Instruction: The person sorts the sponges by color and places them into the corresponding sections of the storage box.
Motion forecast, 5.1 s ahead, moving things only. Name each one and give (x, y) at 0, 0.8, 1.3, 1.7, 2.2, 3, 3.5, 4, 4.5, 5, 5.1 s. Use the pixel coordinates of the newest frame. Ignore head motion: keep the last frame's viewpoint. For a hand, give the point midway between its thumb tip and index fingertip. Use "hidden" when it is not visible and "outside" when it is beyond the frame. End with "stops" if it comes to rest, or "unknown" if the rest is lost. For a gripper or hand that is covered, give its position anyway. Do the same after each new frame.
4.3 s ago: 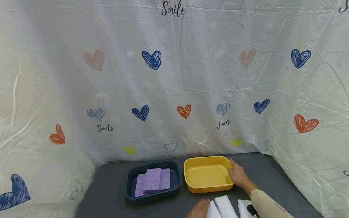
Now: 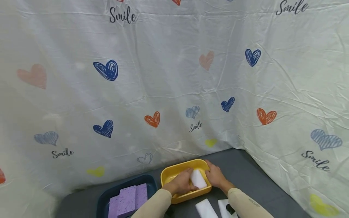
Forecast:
white rectangular sponge: (207, 210) (207, 210) (207, 210) (207, 210) (207, 210) (211, 213) (210, 212) (211, 213) (211, 212) (202, 195) (200, 193)
left hand: (186, 176) (181, 174) (186, 184) (191, 194) (197, 205) (196, 210) (196, 209) (197, 210) (198, 207) (191, 192) (190, 191)

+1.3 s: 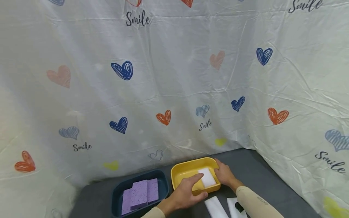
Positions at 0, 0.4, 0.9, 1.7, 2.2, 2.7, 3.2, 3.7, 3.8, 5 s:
white rectangular sponge: (216, 208) (216, 208) (216, 208) (219, 210) (219, 209) (219, 210) (219, 208) (211, 190) (209, 189) (192, 176)
left hand: (195, 180) (200, 190) (206, 201) (204, 206) (205, 206) (206, 206) (206, 204) (201, 188) (199, 187) (183, 173)

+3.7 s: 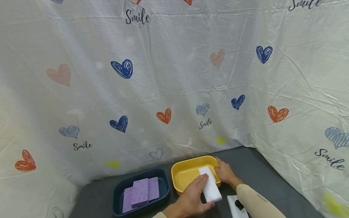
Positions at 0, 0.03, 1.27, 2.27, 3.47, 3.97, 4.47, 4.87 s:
white rectangular sponge: (211, 188) (209, 187) (193, 174) (195, 178) stops
left hand: (201, 186) (199, 185) (183, 172) (186, 175) (195, 177) (202, 187) (210, 201) (216, 203)

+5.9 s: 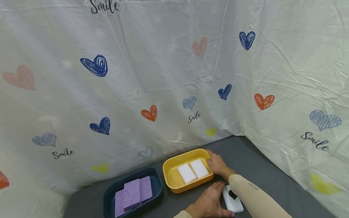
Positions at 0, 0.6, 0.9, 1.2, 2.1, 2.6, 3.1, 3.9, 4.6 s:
white rectangular sponge: (232, 199) (232, 199) (231, 200) (228, 201) (216, 202) (213, 201) (200, 183) (191, 162) hidden
left hand: (218, 195) (219, 196) (218, 197) (216, 196) (204, 199) (200, 197) (189, 180) (180, 161) unknown

